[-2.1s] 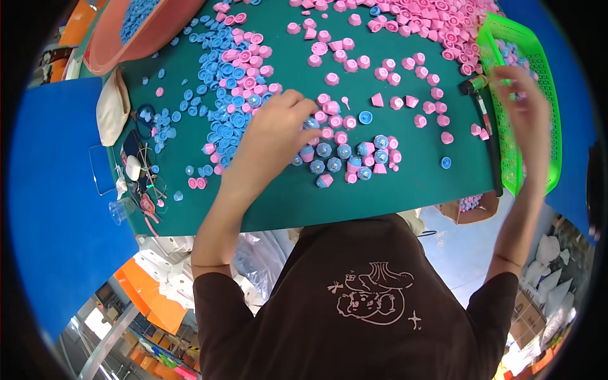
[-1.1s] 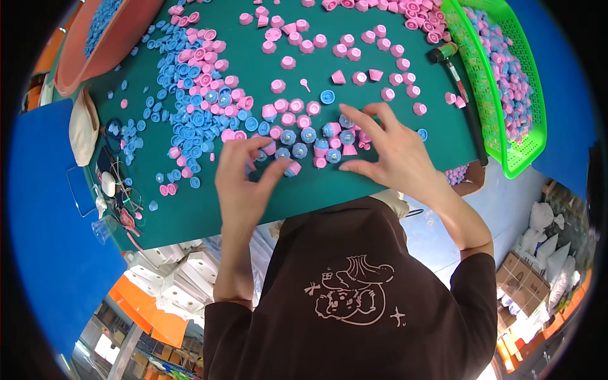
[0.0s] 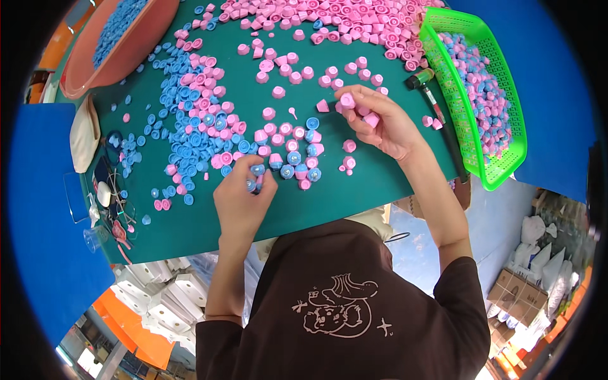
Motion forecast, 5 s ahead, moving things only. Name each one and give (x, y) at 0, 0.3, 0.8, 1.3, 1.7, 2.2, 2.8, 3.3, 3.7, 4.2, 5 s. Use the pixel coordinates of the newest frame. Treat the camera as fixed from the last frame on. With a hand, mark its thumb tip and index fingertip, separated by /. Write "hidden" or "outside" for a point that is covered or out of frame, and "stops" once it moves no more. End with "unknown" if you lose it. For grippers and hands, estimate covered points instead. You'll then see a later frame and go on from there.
handful of pink-and-blue toy pieces: (255, 177) (256, 180) (226, 204) (217, 201) (180, 212) (235, 222) (243, 166) (305, 96) hidden hidden hidden
handful of pink-and-blue toy pieces: (359, 109) (351, 112) (330, 122) (361, 123) (317, 143) (317, 145) (351, 125) (434, 143) hidden hidden hidden
small bunch of pink-and-blue toy pieces: hidden hidden hidden hidden hidden hidden hidden hidden (285, 168) (297, 168) (329, 110)
left hand: (266, 174)/(257, 161) (266, 175)/(258, 161) (229, 191)/(239, 172) (197, 174)/(224, 169) (200, 196)/(193, 194) (253, 221)/(239, 211) (251, 174)/(240, 159) (318, 50)/(337, 64) (520, 114)/(511, 113) (287, 187)/(277, 155) (272, 140)/(260, 125)
right hand: (353, 94)/(336, 95) (345, 119)/(337, 97) (333, 135)/(332, 120) (338, 135)/(339, 124) (322, 160)/(320, 132) (315, 155)/(302, 135) (333, 128)/(327, 132) (423, 149)/(431, 130) (511, 127)/(515, 119) (305, 177)/(293, 157) (304, 106)/(296, 104)

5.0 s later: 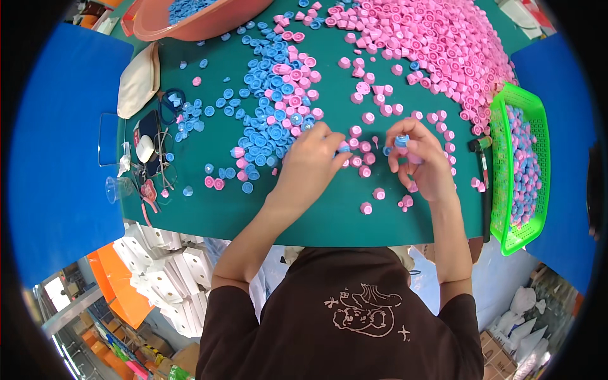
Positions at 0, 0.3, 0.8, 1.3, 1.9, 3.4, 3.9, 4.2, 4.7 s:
small bunch of pink-and-blue toy pieces: (405, 148) (335, 126) (366, 116) (360, 149) (409, 155) hidden hidden hidden hidden
few pink-and-blue toy pieces: (342, 147) (322, 157) (299, 126) (284, 123) hidden hidden hidden hidden hidden
heap of pink plastic cups: (437, 46) (437, 46) (437, 46) (437, 46) (437, 46) (420, 44) (399, 73) (390, 77) (387, 78)
left hand: (346, 157)/(341, 140) (329, 162)/(323, 149) (306, 135)/(300, 118) (299, 129)/(289, 115) (428, 182)/(441, 151) (399, 45)/(387, 15) (371, 111)/(365, 67) (376, 127)/(373, 80) (380, 176)/(376, 119)
right hand: (395, 143)/(387, 137) (322, 133)/(324, 120) (357, 86)/(348, 101) (375, 116)/(353, 117) (427, 125)/(407, 116) (425, 51)/(440, 39) (395, 116)/(409, 77) (391, 112)/(403, 73) (399, 123)/(411, 82)

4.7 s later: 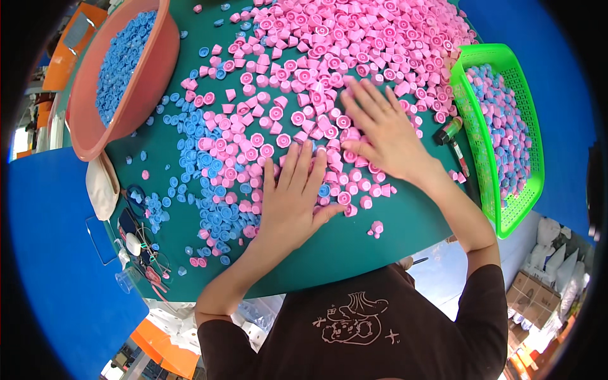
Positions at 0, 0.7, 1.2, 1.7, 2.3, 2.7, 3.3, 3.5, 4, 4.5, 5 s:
heap of pink plastic cups: (318, 100) (317, 108) (320, 108) (322, 109) (333, 106) (331, 102) (333, 98) (330, 96) (333, 90) stops
left hand: (341, 210)/(318, 156) (328, 210)/(305, 163) (325, 190)/(304, 149) (354, 207)/(339, 159) (347, 179)/(328, 127) (334, 168)/(321, 122) (337, 150)/(325, 102) (346, 150)/(332, 100) (351, 134)/(335, 85) (348, 138)/(330, 87) (326, 132)/(304, 78)
right hand: (345, 148)/(344, 97) (345, 190)/(336, 162) (356, 183)/(347, 154) (368, 172)/(361, 146) (372, 157)/(368, 125) (366, 112)/(368, 83) (365, 127)/(362, 104) (356, 124)/(352, 99) (356, 117)/(357, 87) (353, 111)/(354, 86) (345, 128)/(341, 99)

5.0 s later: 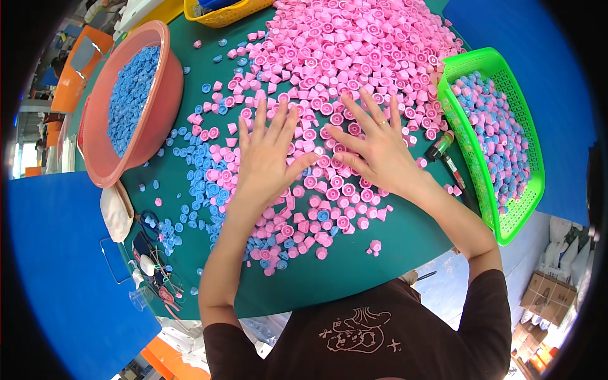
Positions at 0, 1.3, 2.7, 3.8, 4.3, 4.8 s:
mallet with black handle: (456, 174) (456, 174) (456, 174) (461, 202) (451, 202) (454, 198)
heap of pink plastic cups: (323, 119) (314, 124) (307, 159) (315, 153) (319, 150) (318, 155)
left hand: (321, 159)/(297, 109) (299, 185)/(281, 138) (333, 264)/(313, 228) (364, 264)/(354, 225) (380, 247)/(374, 207) (314, 218)/(311, 215)
right hand: (339, 154)/(333, 126) (319, 164)/(306, 137) (464, 198)/(469, 181) (466, 220)/(448, 200) (450, 223)/(437, 203) (445, 222)/(436, 212)

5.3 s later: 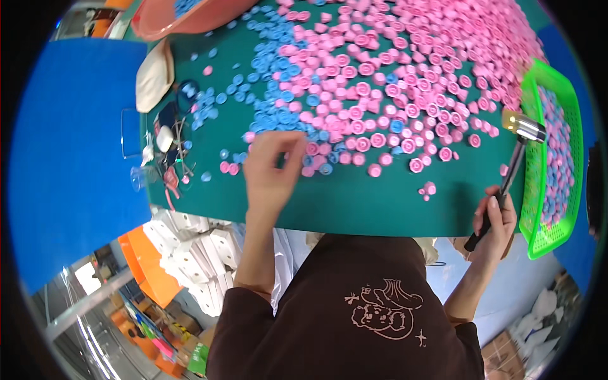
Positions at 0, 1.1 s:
mallet with black handle: (511, 169) (488, 149)
left hand: (303, 148)/(299, 141) (286, 184)/(283, 173)
right hand: (489, 195)/(485, 185) (472, 179)/(470, 165)

